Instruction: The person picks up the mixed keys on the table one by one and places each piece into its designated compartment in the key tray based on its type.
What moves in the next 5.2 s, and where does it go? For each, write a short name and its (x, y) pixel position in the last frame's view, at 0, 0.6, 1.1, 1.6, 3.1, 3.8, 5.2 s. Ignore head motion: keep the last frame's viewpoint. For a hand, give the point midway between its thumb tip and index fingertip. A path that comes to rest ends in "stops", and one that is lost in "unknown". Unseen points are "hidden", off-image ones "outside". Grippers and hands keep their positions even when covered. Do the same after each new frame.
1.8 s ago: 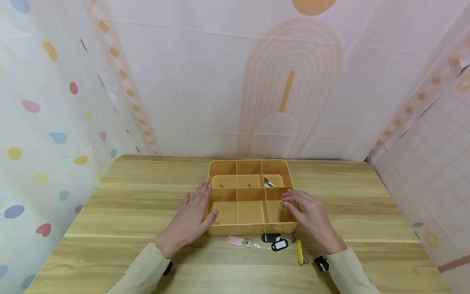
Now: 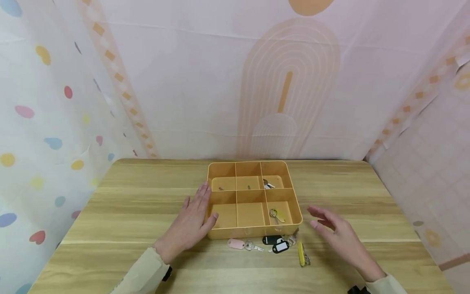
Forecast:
key with yellow tag: (303, 255) (303, 255) (301, 253) (301, 255) (298, 246) (313, 228) (285, 208)
right hand: (298, 213) (289, 241) (287, 249) (286, 253) (293, 249) (307, 223) (276, 202)

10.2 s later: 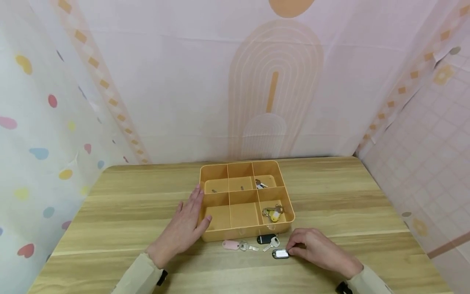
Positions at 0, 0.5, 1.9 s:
key with black tag: (281, 254) (283, 252) (272, 230)
right hand: (276, 250) (277, 247) (262, 222)

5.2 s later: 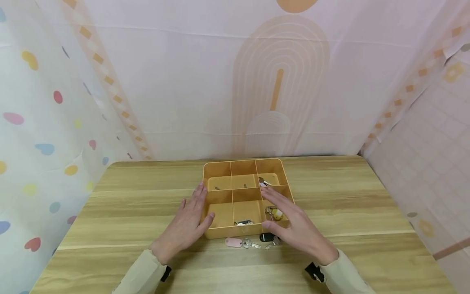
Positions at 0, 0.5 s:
right hand: (251, 206) (263, 221)

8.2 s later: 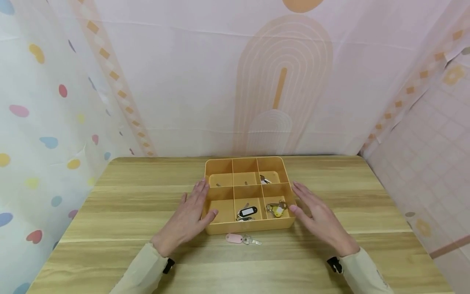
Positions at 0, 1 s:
left hand: (202, 195) (214, 211)

